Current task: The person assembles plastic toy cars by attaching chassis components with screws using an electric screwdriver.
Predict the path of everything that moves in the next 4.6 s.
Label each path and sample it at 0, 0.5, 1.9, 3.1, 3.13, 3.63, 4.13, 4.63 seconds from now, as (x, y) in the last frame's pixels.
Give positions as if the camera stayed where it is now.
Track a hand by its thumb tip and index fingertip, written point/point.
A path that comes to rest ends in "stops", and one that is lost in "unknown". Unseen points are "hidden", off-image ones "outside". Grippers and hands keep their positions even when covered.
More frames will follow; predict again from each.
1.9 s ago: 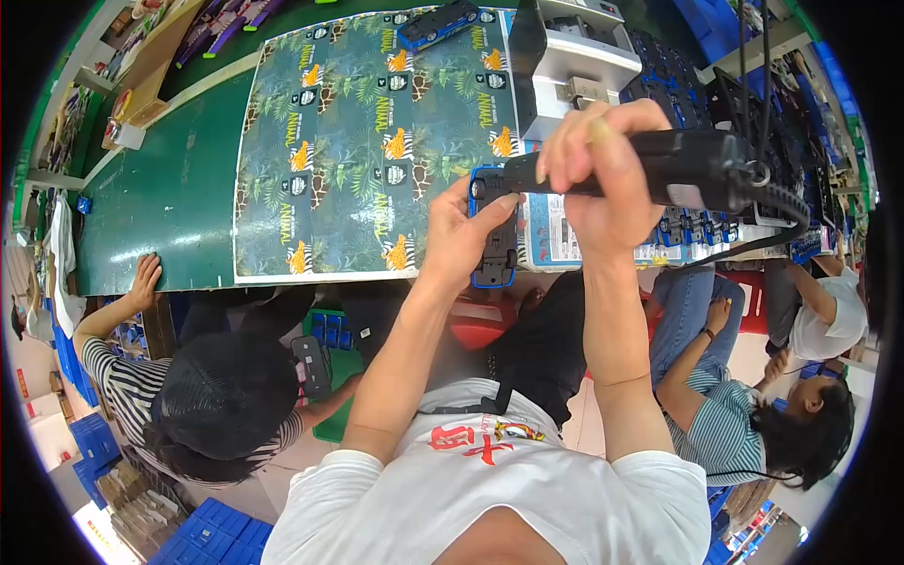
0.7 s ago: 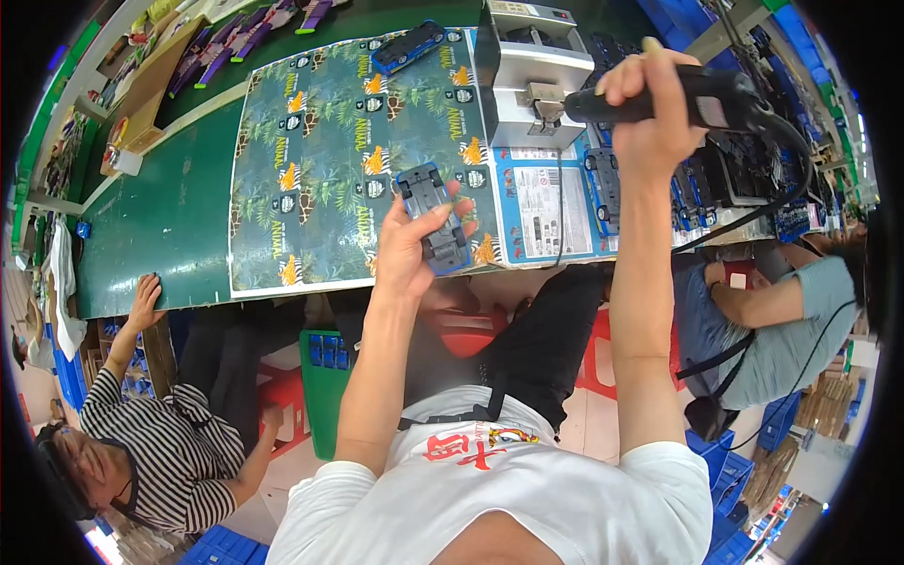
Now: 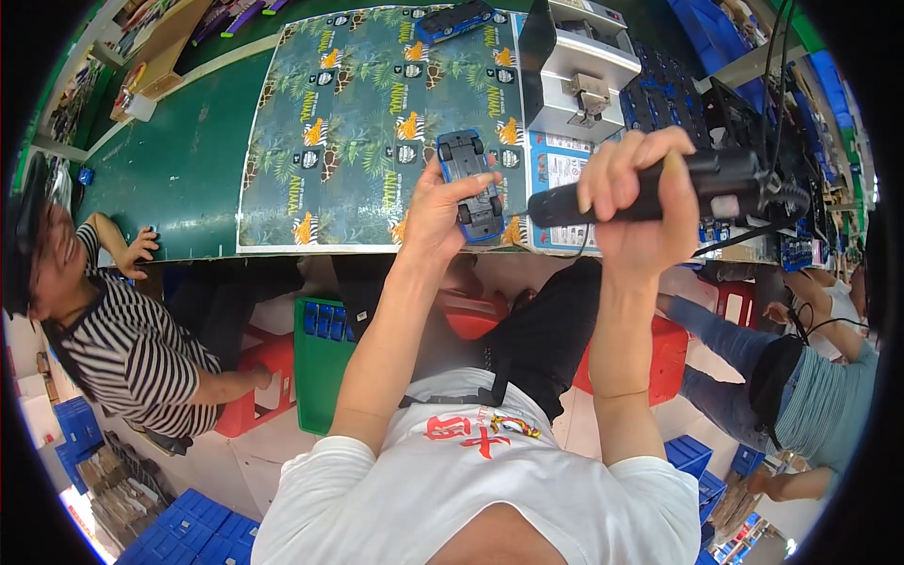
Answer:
black electric screwdriver: (657, 191) (631, 204) (606, 216) (688, 280) (693, 289) (756, 345) (727, 299) (694, 233)
blue toy car: (470, 186) (472, 187) (470, 182) (133, 199) stops
blue toy car: hidden hidden hidden hidden hidden (682, 213) (591, 188) (493, 161)
left hand: (485, 178)/(473, 149) (489, 180)/(475, 149) (484, 173)/(478, 150) (465, 212)/(456, 181) (492, 216)/(491, 189) (642, 194)/(618, 164) (522, 144)/(517, 148) (455, 137)/(458, 141)
right hand: (680, 162)/(645, 159) (596, 192)/(583, 185) (533, 229)/(549, 202) (683, 299)/(672, 261) (685, 312)/(677, 269) (736, 370)/(740, 329) (740, 310)/(725, 283) (719, 229)/(700, 213)

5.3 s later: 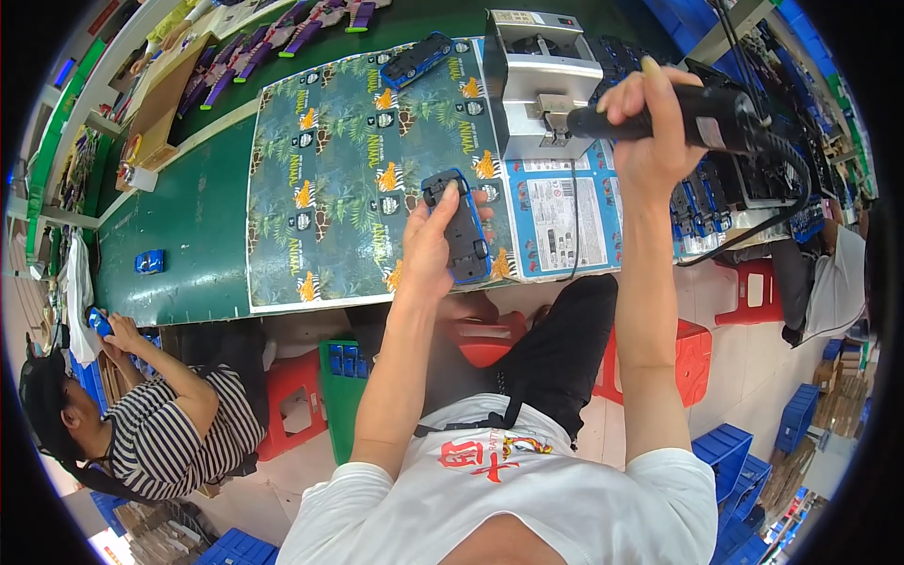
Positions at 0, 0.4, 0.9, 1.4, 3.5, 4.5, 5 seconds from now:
black electric screwdriver: (664, 117) (612, 77) (590, 176) (504, 176) (609, 167) (684, 129) (606, 77)
blue toy car: (458, 226) (463, 229) (470, 232) (473, 233) (425, 220) (459, 230) (450, 225)
left hand: (450, 188)/(464, 189) (473, 200)/(474, 192) (483, 204)/(484, 195) (492, 207)/(489, 194) (439, 215)/(424, 186) (474, 231)/(466, 199) (468, 219)/(462, 205)
right hand: (645, 73)/(649, 79) (571, 42)/(577, 69) (578, 145)/(581, 135) (512, 152)/(519, 162) (692, 151)/(658, 125) (696, 93)/(680, 103) (588, 27)/(591, 47)

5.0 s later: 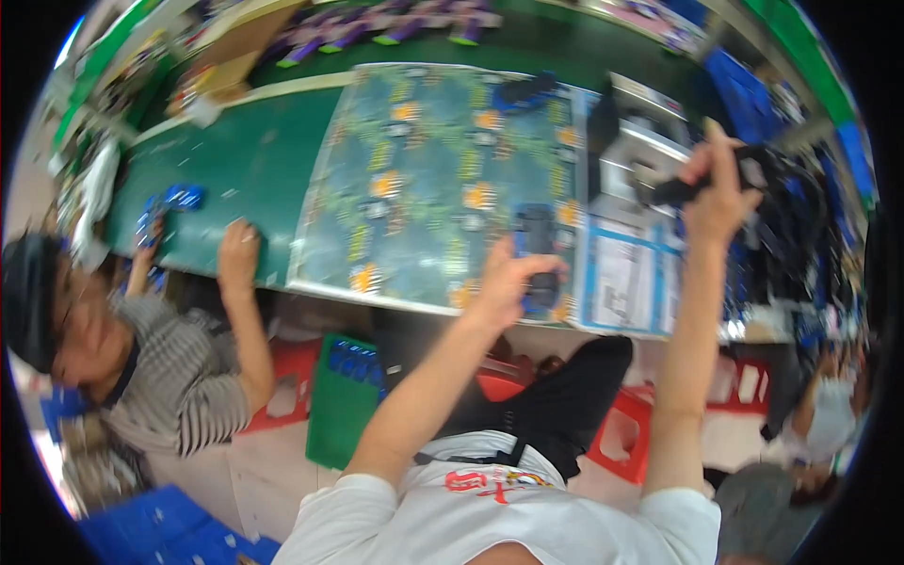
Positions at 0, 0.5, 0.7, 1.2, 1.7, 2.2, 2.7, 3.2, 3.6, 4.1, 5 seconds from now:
black electric screwdriver: (713, 177) (682, 294) (670, 312) (640, 306) (618, 310) (621, 330) (630, 291) (643, 277) (645, 280) (652, 302) (723, 397)
blue toy car: (535, 258) (502, 270) (527, 280) (517, 275) (490, 277) (408, 290) (305, 251) (323, 201) (351, 224) (188, 145) (188, 145)
left hand: (555, 259)/(550, 244) (544, 261)/(540, 232) (549, 261)/(544, 232) (556, 266)/(555, 243) (563, 260)/(556, 242) (496, 225)/(508, 222) (332, 201)/(382, 187) (321, 154)/(397, 155) (452, 256)/(447, 189) (440, 273)/(418, 228) (701, 278)/(675, 249)
right hand: (713, 131)/(709, 147) (743, 287)/(708, 267) (708, 305)/(674, 288) (627, 311)/(621, 287) (626, 337)/(621, 303) (674, 374)/(650, 311) (640, 293)/(632, 272) (642, 262)/(640, 257) (650, 263)/(647, 259) (647, 293)/(645, 281) (692, 405)/(700, 382)

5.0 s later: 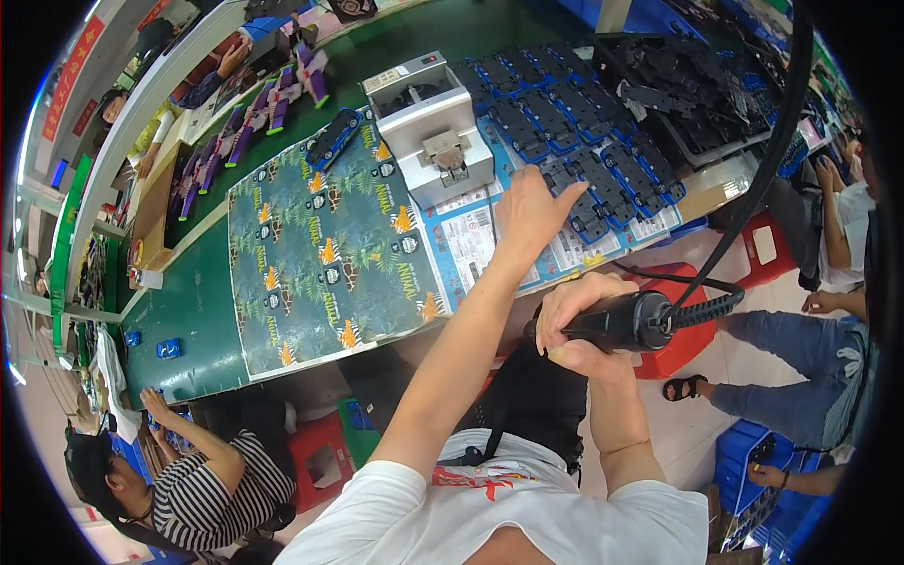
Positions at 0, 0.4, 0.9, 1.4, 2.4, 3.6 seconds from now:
black electric screwdriver: (605, 323) (630, 299) (492, 270) (463, 244) (442, 104) (377, 296)
blue toy car: (572, 201) (447, 254) (385, 282) (379, 283) (376, 284) (387, 277)
left hand: (576, 188)/(533, 179) (437, 222)/(443, 217) (377, 265)/(376, 252) (375, 268)/(375, 253) (385, 280)/(372, 242) (396, 268)/(383, 246)
right hand: (547, 355)/(558, 321) (606, 315)/(604, 285) (503, 268)/(494, 241) (469, 236)/(458, 223) (396, 89)/(413, 107) (353, 338)/(365, 301)

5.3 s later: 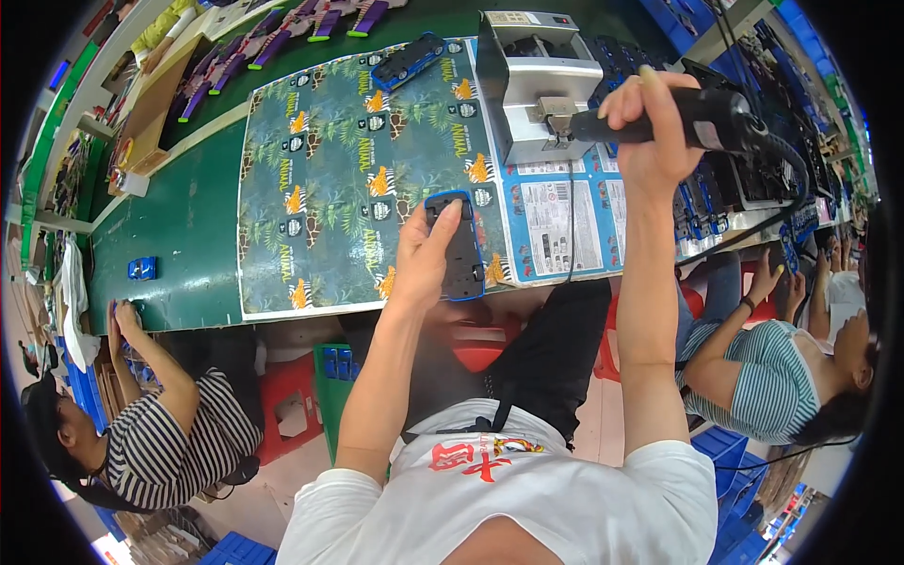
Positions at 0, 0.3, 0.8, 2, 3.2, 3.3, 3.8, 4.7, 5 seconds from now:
black electric screwdriver: (664, 120) (623, 75) (582, 186) (552, 227) (621, 260) (617, 257) (686, 347) (725, 327) (663, 281)
blue toy car: (455, 246) (451, 244) (422, 255) (430, 253) (195, 221) (104, 239) stops
blue toy car: hidden hidden hidden hidden hidden hidden (669, 201) (513, 229) (443, 238)
left hand: (454, 206)/(465, 211) (466, 210)/(471, 205) (473, 216)/(474, 205) (478, 218)/(478, 203) (299, 244)/(252, 192) (288, 246)/(240, 199) (586, 236)/(588, 212) (487, 192)/(493, 188) (418, 193)/(442, 202)
right hand: (646, 81)/(647, 87) (587, 45)/(590, 73) (606, 167)/(572, 155) (494, 259)/(510, 207) (651, 263)/(627, 233) (648, 260)/(623, 231) (655, 394)/(650, 339) (742, 349)/(725, 310) (699, 290)/(670, 256)

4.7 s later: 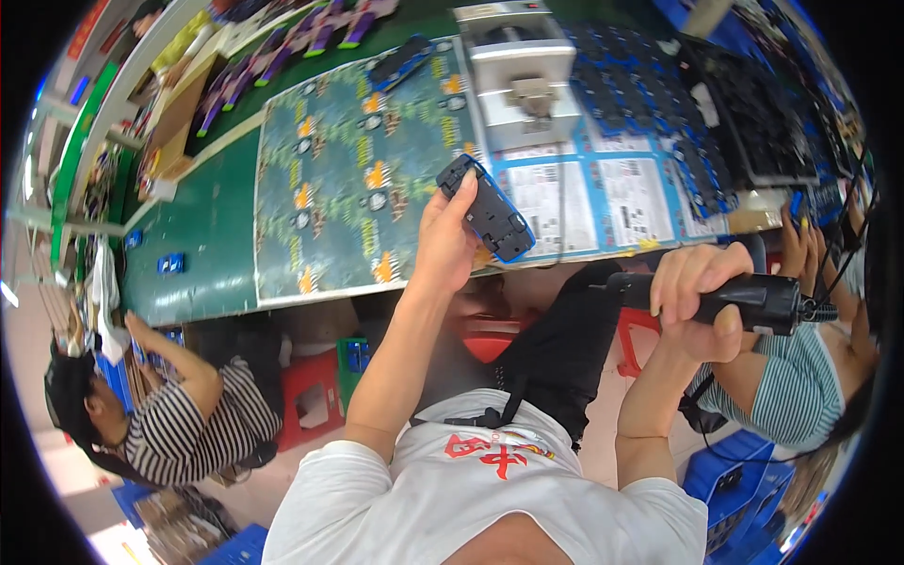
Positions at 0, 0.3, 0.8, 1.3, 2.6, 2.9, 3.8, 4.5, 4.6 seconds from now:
black electric screwdriver: (709, 299) (617, 243) (612, 173) (587, 63) (478, 177) (485, 185) (587, 63) (516, 194) (509, 199)
blue toy car: (486, 209) (422, 222) (426, 233) (435, 232) (438, 238) (439, 239) (423, 222) stops
left hand: (464, 177)/(475, 174) (402, 183)/(429, 191) (439, 198)/(449, 196) (443, 198)/(454, 199) (463, 208)/(465, 202) (462, 209)/(466, 202) (435, 223)/(424, 177) (437, 212)/(421, 167) (439, 213)/(422, 168)
right hand: (730, 324)/(710, 280) (655, 248)/(625, 216) (670, 160)/(632, 139) (553, 29)/(555, 42) (413, 203)/(445, 173) (417, 210)/(448, 175) (535, 30)/(546, 45) (519, 182)/(489, 179) (501, 187)/(482, 186)

